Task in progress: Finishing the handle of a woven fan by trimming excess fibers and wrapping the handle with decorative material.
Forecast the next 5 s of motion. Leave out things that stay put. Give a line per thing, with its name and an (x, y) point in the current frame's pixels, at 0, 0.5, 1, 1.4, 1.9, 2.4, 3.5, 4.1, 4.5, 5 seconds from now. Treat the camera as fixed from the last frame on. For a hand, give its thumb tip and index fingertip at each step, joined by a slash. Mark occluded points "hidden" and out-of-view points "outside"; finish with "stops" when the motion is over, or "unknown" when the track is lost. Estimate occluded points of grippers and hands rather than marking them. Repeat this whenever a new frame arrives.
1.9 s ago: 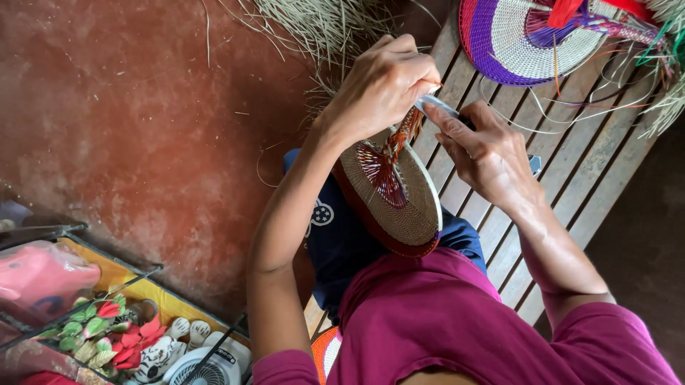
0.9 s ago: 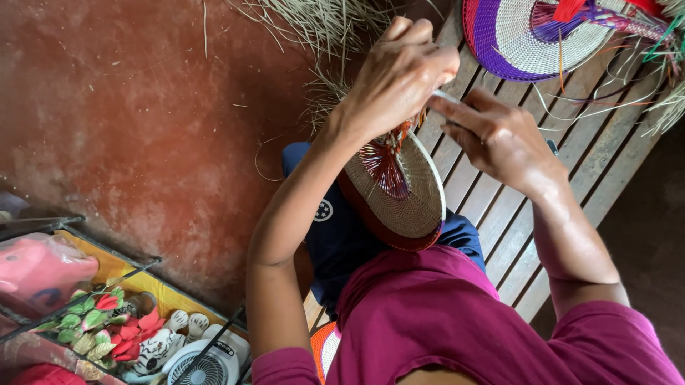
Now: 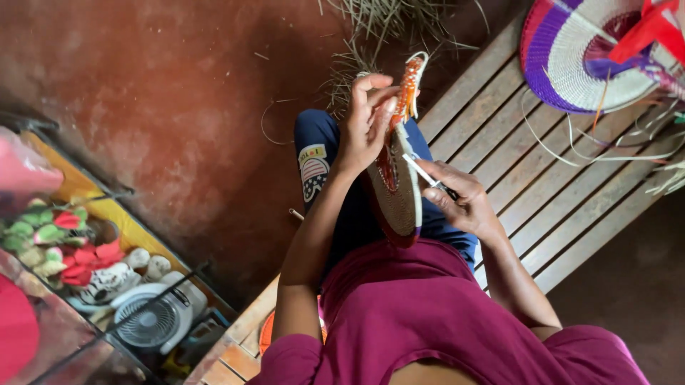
orange and cream woven fan: (393, 171) (384, 172) (386, 166) (390, 163) (391, 164) (392, 164) (377, 165) stops
knife with black handle: (432, 180) (504, 159) (499, 152) (497, 136) (487, 127) (483, 126) (463, 120) (456, 120) (457, 118) (463, 119)
left hand: (391, 104)/(391, 80) (427, 119)/(426, 109) (456, 126)/(454, 127) (456, 125)/(450, 132) (457, 131)/(455, 137) (452, 129)/(450, 138) (432, 126)/(432, 118) (432, 125)/(426, 124) (429, 125)/(425, 128) (430, 116)/(428, 108)
right hand: (425, 191)/(415, 161) (504, 165)/(498, 136) (504, 155)/(495, 133) (500, 144)/(490, 128) (488, 135)/(479, 119) (482, 136)/(481, 116) (460, 130)/(455, 111) (455, 130)/(449, 104) (453, 130)/(447, 105) (461, 131)/(457, 115)

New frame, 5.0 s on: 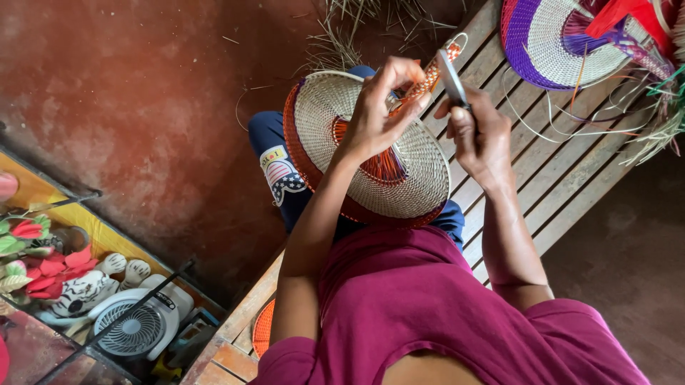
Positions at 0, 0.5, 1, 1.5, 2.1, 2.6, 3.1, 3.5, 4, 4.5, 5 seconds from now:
orange and cream woven fan: (371, 150) (380, 152) (378, 153) (383, 152) (387, 150) (387, 149) (387, 150) (384, 151) (380, 152) stops
knife with black handle: (457, 97) (461, 107) (447, 95) (451, 82) (453, 73) (456, 68) (456, 70) (452, 70) (452, 69) (442, 61) (446, 64)
left hand: (423, 95)/(419, 87) (400, 89)/(399, 87) (405, 89)/(410, 82) (418, 87)/(423, 78) (425, 86)/(426, 76) (422, 76)/(422, 78) (423, 77)/(423, 79) (422, 79)/(422, 81) (416, 83)/(422, 83) (415, 81)/(419, 86) (396, 80)/(395, 70)
right hand: (456, 110)/(449, 94) (464, 118)/(454, 101) (444, 106)/(436, 94) (448, 96)/(438, 76) (447, 84)/(439, 57) (450, 78)/(444, 59) (447, 79)/(443, 62) (443, 79)/(441, 60) (445, 79)/(441, 71) (441, 70)/(440, 71) (441, 71)/(438, 66)

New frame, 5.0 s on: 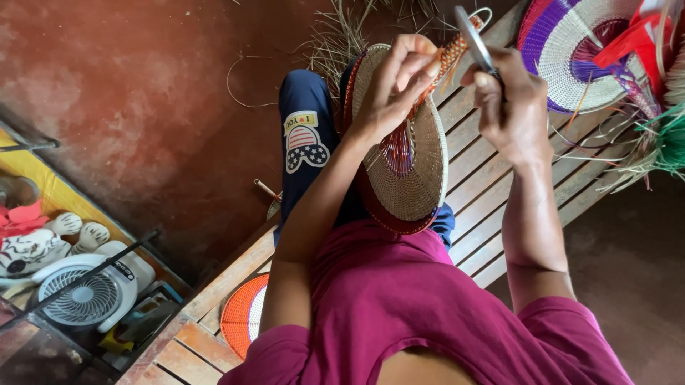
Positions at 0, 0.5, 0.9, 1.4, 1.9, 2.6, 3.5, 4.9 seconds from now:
orange and cream woven fan: (399, 142) (388, 146) (382, 150) (378, 152) (379, 152) (326, 127) (338, 186) (334, 195)
knife with black handle: (487, 66) (474, 85) (448, 83) (439, 81) (446, 76) (451, 78) (415, 91) (384, 79)
left hand: (433, 74)/(432, 63) (416, 86)/(424, 77) (412, 85)/(407, 94) (412, 92)/(406, 100) (412, 97)/(414, 103) (328, 55)/(317, 32) (368, 116)/(379, 106) (367, 110)/(367, 117)
right hand: (483, 72)/(477, 67) (474, 95)/(461, 87) (447, 94)/(436, 83) (437, 91)/(426, 72) (439, 87)/(435, 77) (454, 89)/(446, 80) (420, 105)/(411, 90) (387, 93)/(390, 86)

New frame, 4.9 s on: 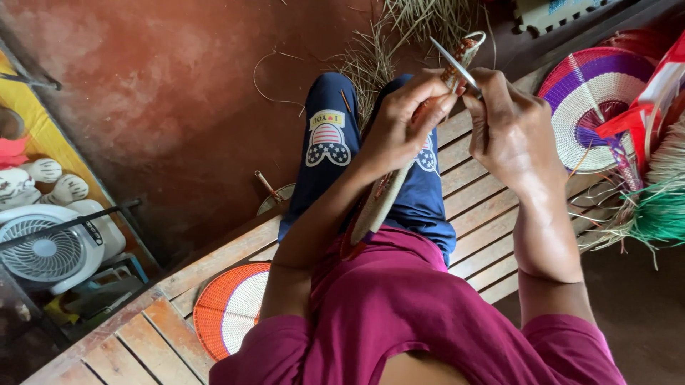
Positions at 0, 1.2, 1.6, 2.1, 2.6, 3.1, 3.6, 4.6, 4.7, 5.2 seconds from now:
orange and cream woven fan: (391, 176) (366, 161) (375, 162) (385, 162) (379, 162) (380, 161) (384, 158) (358, 160) (354, 160) (360, 166)
knife with black handle: (469, 80) (492, 93) (493, 98) (490, 87) (466, 109) (466, 110) (464, 111) (416, 111) (418, 112) (440, 90)
left hand: (447, 103)/(443, 111) (409, 85)/(398, 75) (413, 102)/(410, 93) (449, 100)/(449, 109) (424, 96)/(426, 95) (425, 96)/(429, 98) (433, 95)/(433, 98) (403, 78)/(405, 90) (401, 79)/(401, 87) (405, 95)/(405, 103)
right hand: (470, 92)/(469, 89) (495, 105)/(489, 96) (495, 109)/(488, 101) (496, 94)/(483, 78) (475, 114)/(460, 104) (478, 113)/(464, 108) (478, 117)/(460, 109) (429, 112)/(412, 107) (430, 114)/(413, 105) (438, 99)/(429, 86)

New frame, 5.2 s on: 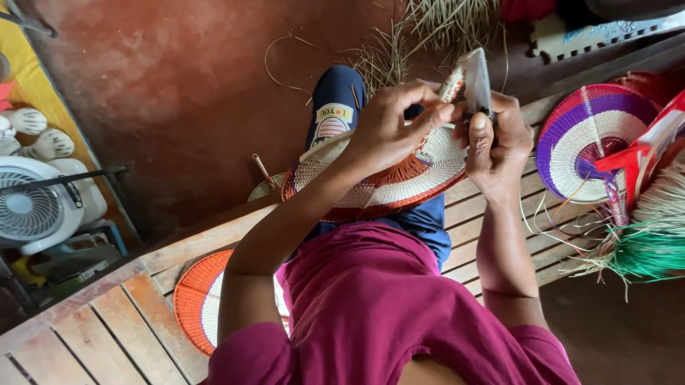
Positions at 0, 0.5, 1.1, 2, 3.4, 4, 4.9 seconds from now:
knife with black handle: (482, 107) (483, 108) (491, 115) (488, 120) (504, 116) (497, 117) (495, 116)
left hand: (448, 107)/(443, 115) (453, 119)/(448, 124) (461, 136)/(457, 139) (454, 143)/(441, 148) (464, 123)/(460, 126) (465, 130)/(456, 135) (468, 128)/(452, 137)
right hand: (480, 116)/(470, 101) (481, 115)/(472, 105) (484, 124)/(482, 115) (483, 126)/(480, 117) (503, 126)/(499, 121) (497, 130)/(483, 125) (490, 128)/(488, 119)

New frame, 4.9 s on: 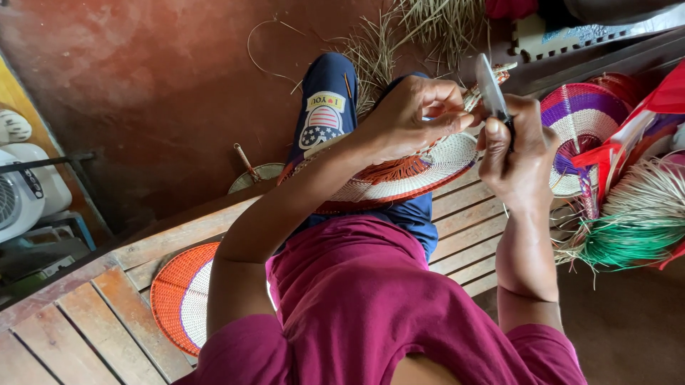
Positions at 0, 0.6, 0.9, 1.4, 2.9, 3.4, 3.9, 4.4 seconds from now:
orange and cream woven fan: (389, 167) (387, 170) (387, 171) (384, 172) (388, 171) (364, 136) (277, 121) (181, 104)
knife with black handle: (499, 109) (490, 114) (492, 120) (499, 117) (496, 107) (562, 121) (562, 177) (462, 133)
left hand: (472, 120)/(454, 129) (464, 130)/(455, 130) (464, 143)/(456, 141) (472, 142)/(446, 144) (473, 117)/(454, 138) (419, 43)/(405, 45) unknown
right hand: (494, 120)/(491, 112) (487, 123)/(489, 119) (493, 127)/(492, 122) (494, 127)/(493, 123) (499, 119)/(502, 121) (571, 125)/(560, 131) (576, 172)/(564, 177) (452, 139)/(453, 133)

